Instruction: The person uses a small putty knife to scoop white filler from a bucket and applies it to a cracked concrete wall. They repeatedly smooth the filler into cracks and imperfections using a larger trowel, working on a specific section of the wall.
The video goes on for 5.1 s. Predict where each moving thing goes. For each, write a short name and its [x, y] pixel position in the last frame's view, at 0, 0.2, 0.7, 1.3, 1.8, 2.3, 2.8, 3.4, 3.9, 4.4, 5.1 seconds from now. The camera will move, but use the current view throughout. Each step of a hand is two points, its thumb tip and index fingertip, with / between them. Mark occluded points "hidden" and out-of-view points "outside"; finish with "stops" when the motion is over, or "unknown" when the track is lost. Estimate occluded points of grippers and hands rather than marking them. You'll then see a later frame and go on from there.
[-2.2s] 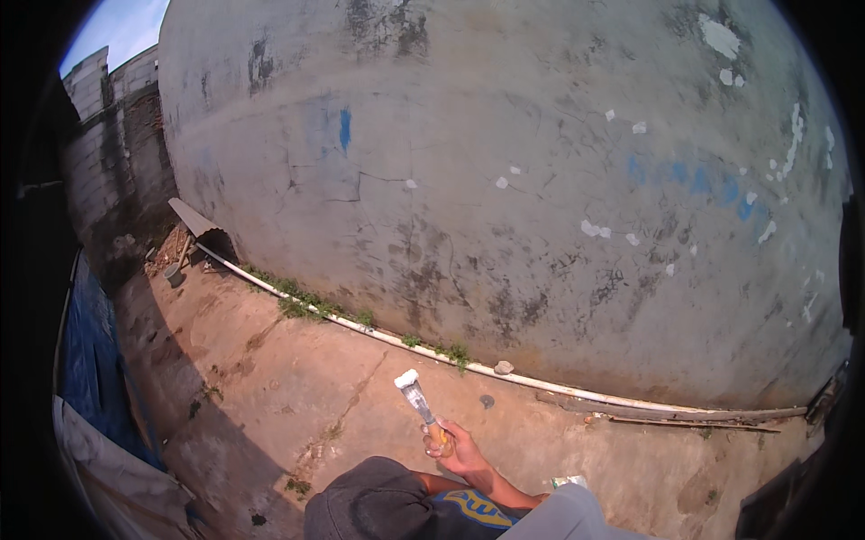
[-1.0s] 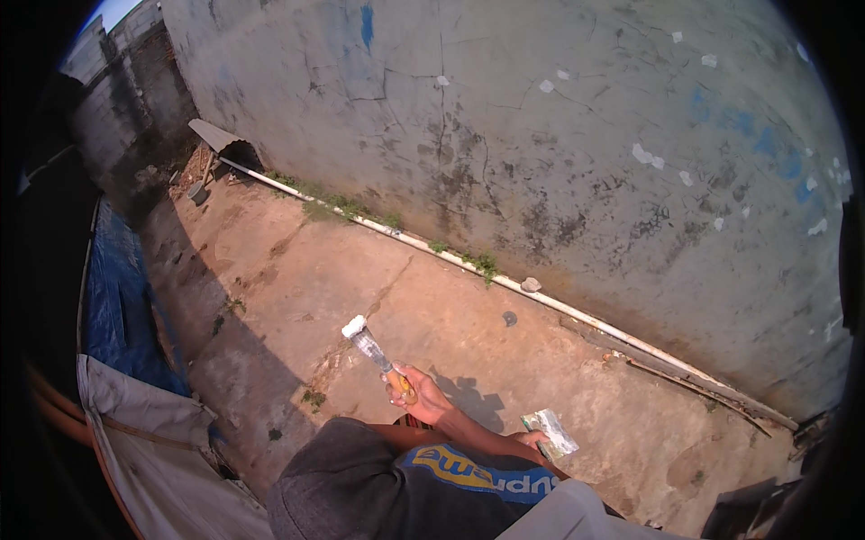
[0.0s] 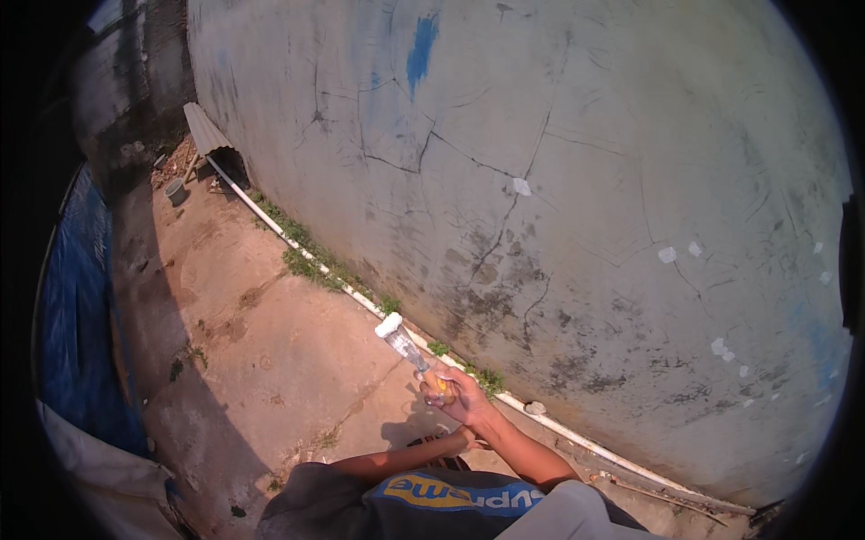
small putty knife with yellow handle: [418, 360] [503, 228] outside hidden hidden hidden hidden hidden hidden hidden hidden
wide rectangular metal trowel: [460, 364] [438, 300] [467, 77] [460, 61] [474, 78] [473, 76] [478, 74] [481, 76] [473, 62] stops
left hand: [485, 415]/[491, 424] [444, 308]/[456, 313] [471, 85]/[451, 61] [458, 60]/[440, 50] [457, 66]/[447, 65] [460, 65]/[450, 64] [462, 63]/[452, 62] [466, 65]/[454, 63] [474, 64]/[462, 50] [473, 64]/[460, 51] [480, 70]/[465, 52]
right hand: [441, 370]/[422, 366] [531, 250]/[507, 237] outside unknown

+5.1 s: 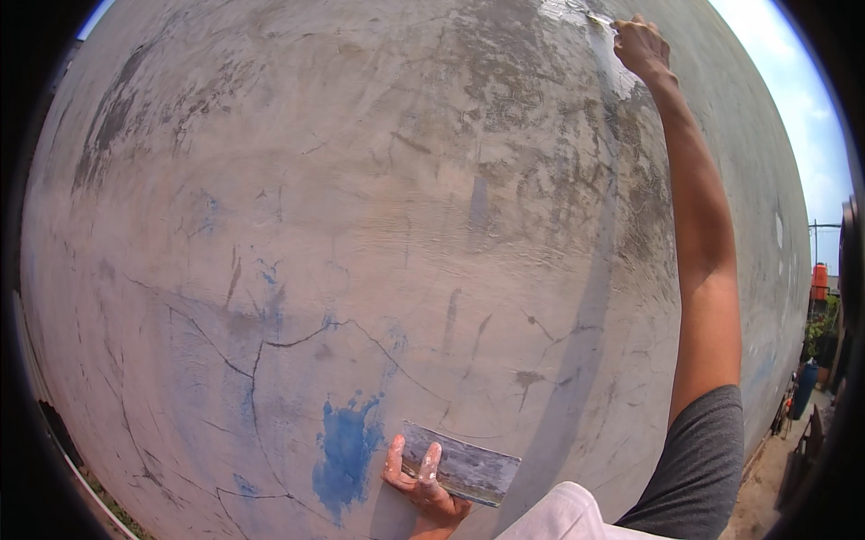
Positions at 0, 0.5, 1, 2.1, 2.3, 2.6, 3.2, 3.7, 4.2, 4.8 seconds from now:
small putty knife with yellow handle: [611, 24] [607, 23] [622, 18] outside outside outside outside [403, 508] [270, 418] [274, 447]
wide rectangular metal trowel: [461, 464] [461, 465] [464, 465] outside outside hidden outside [471, 529] [712, 88] [587, 20]
left hand: [470, 472]/[432, 448] [460, 469]/[434, 450] [465, 468]/[417, 447] outside unknown
right hand: [621, 35]/[614, 24] [617, 34]/[611, 23] [634, 34]/[629, 18] outside outside unknown

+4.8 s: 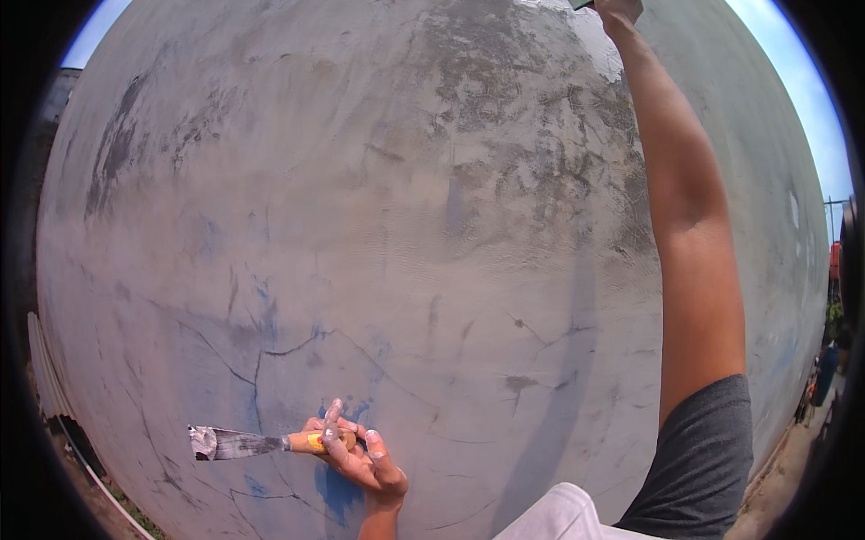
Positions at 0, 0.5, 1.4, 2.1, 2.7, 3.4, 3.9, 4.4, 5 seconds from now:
small putty knife with yellow handle: [277, 443] [275, 421] [275, 414] [324, 430] [319, 430] [340, 424] [336, 435] [334, 439] [350, 427]
wide rectangular metal trowel: [581, 3] [487, 204] [630, 164] outside outside outside outside outside outside
left hand: [375, 440]/[334, 404] [352, 437]/[344, 395] [359, 450]/[371, 402] [418, 442]/[410, 405] [417, 444]/[412, 413] [422, 446]/[426, 418] [413, 451]/[420, 428] [412, 451]/[421, 430] [419, 449]/[419, 423]
right hand: outside [523, 162]/[521, 163] [670, 194]/[653, 188] outside/[610, 3] outside/[637, 3] outside [602, 1]/[603, 12] [632, 0]/[636, 11] outside/[588, 1]

